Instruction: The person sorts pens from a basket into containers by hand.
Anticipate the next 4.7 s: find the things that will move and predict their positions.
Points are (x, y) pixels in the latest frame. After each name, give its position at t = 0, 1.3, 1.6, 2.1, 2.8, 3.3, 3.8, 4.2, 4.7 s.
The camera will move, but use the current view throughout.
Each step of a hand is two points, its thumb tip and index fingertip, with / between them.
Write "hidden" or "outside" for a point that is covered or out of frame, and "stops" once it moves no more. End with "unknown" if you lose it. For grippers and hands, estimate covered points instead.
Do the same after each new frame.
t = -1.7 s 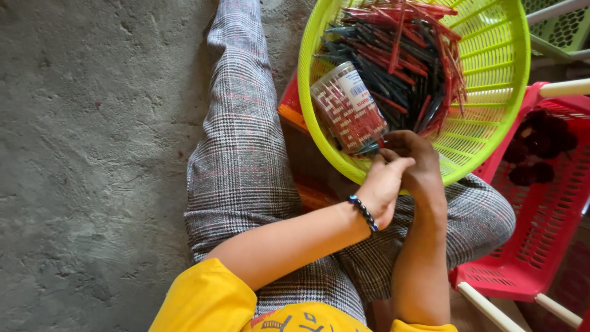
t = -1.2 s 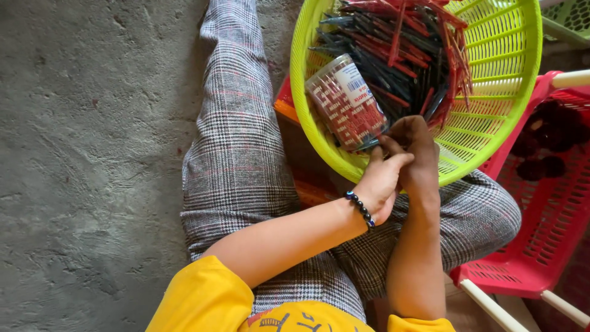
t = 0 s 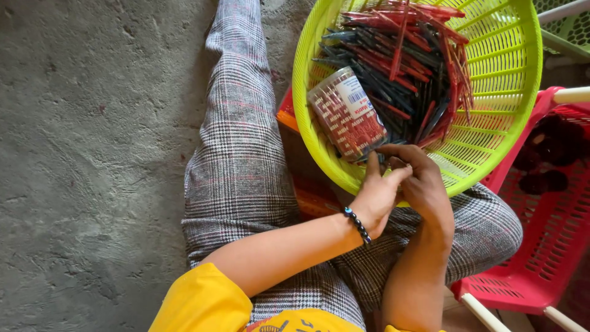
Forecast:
clear jar full of red pens: (348, 113) (358, 104) (411, 83) (439, 81) (407, 60) (384, 52) (386, 63) stops
left hand: (407, 168)/(389, 147) (349, 109)/(333, 91) (379, 88)/(377, 67) (383, 53)/(449, 63) (360, 38)/(418, 34) (322, 50)/(361, 30) (322, 49)/(387, 29) (327, 52)/(399, 45) (324, 55)/(389, 42)
right hand: (396, 172)/(385, 151) (381, 94)/(374, 88) (467, 92)/(434, 75) (541, 108)/(523, 73) (459, 114)/(471, 104) (426, 126)/(444, 105) (455, 124)/(474, 104) (443, 121)/(452, 95) (451, 121)/(461, 87)

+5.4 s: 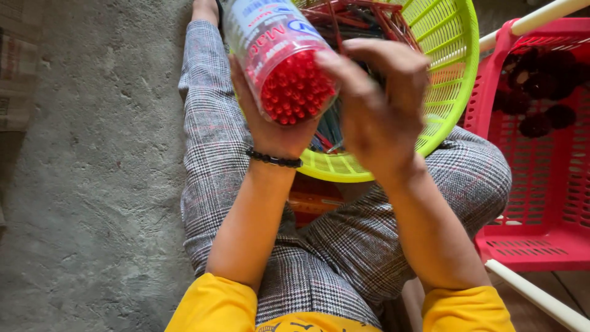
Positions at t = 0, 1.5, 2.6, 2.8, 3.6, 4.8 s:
clear jar full of red pens: (279, 55) (269, 52) (287, 57) (293, 56) (295, 59) (319, 66)
red pen: hidden (346, 85) (312, 50) (320, 44) (317, 41) hidden
left hand: (229, 64)/(283, 36) (218, 62)/(268, 29) (230, 67)/(273, 38) (236, 66)/(276, 39) (235, 53)/(285, 33) (263, 52)/(307, 37)
right hand: (353, 74)/(334, 52) (388, 114)/(401, 111) (354, 81)/(362, 70) (358, 73)/(373, 62) (358, 64)/(364, 57) (372, 59)/(383, 52)

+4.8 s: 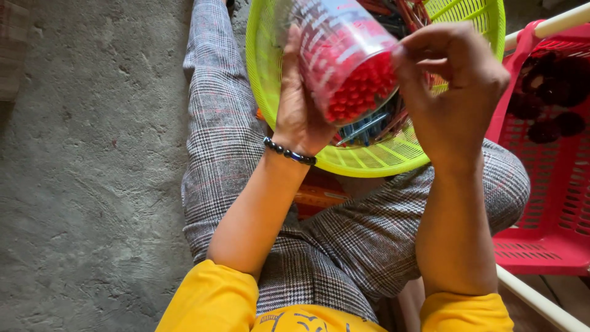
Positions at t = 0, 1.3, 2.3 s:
clear jar full of red pens: (343, 55) (432, 38) (433, 195)
left hand: (286, 37)/(332, 24) (298, 35)/(319, 24) (381, 89)/(410, 104)
right hand: (404, 51)/(417, 43) (452, 92)/(540, 19) (376, 234)/(487, 200)

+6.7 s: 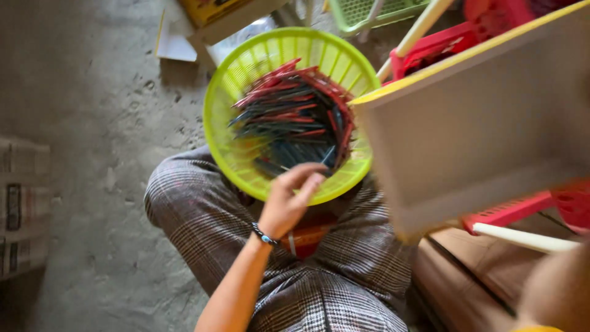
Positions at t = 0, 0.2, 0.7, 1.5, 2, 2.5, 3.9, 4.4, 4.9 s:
shallow yellow cardboard box: hidden (360, 89) (297, 148) (299, 147) (461, 175) hidden hidden hidden hidden
clear plastic HBW jar: hidden hidden hidden hidden hidden (265, 29) hidden (260, 47) (295, 11)
left hand: (314, 174)/(317, 164) (277, 153)/(274, 141) (254, 140)/(243, 118) (251, 143)/(247, 125) (248, 101)/(246, 87) (256, 46)/(255, 37) (199, 69)/(202, 71) (246, 103)/(235, 97) (232, 101)/(222, 90)

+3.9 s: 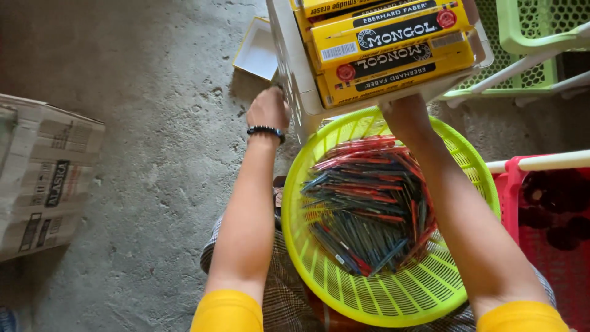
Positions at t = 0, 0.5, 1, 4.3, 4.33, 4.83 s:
clear plastic HBW jar: hidden (360, 97) (437, 95) (347, 284) stops
left hand: (281, 96)/(283, 96) (325, 159)/(313, 143) (311, 152)/(303, 135) unknown
right hand: (380, 98)/(383, 92) (375, 108)/(382, 112) (427, 153)/(440, 145) (403, 205)/(404, 201) (402, 206)/(404, 201) (393, 203)/(394, 195)

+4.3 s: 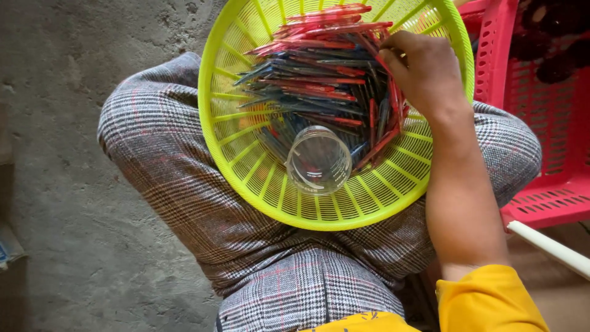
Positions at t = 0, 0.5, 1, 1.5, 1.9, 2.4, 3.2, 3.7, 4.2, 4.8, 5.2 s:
clear plastic HBW jar: (319, 160) (319, 160) (319, 160) (319, 160) (319, 160) (336, 146) (318, 45) (299, 53) (282, 55) (262, 51) (257, 51)
red pen: hidden hidden (360, 33) (358, 144) (345, 165) (340, 134) (309, 98) (287, 71) (277, 68) (260, 62) (255, 62)
left hand: outside/(217, 328) (229, 307)/(224, 301) (209, 240)/(199, 236) (301, 141)/(300, 125) (284, 133)/(282, 120) (301, 134)/(294, 129) (253, 82)/(303, 52) (235, 81)/(300, 58) (220, 87)/(286, 53) (204, 88)/(263, 52) (202, 88)/(261, 52)
right hand: (386, 52)/(388, 45) (374, 54)/(376, 41) (386, 47)/(394, 31) (378, 137)/(393, 118) (365, 152)/(368, 144) (353, 124)/(355, 107) (339, 89)/(341, 65) (330, 110)/(334, 97) (392, 53)/(390, 42) (315, 48)/(315, 13) (312, 56)/(312, 27)

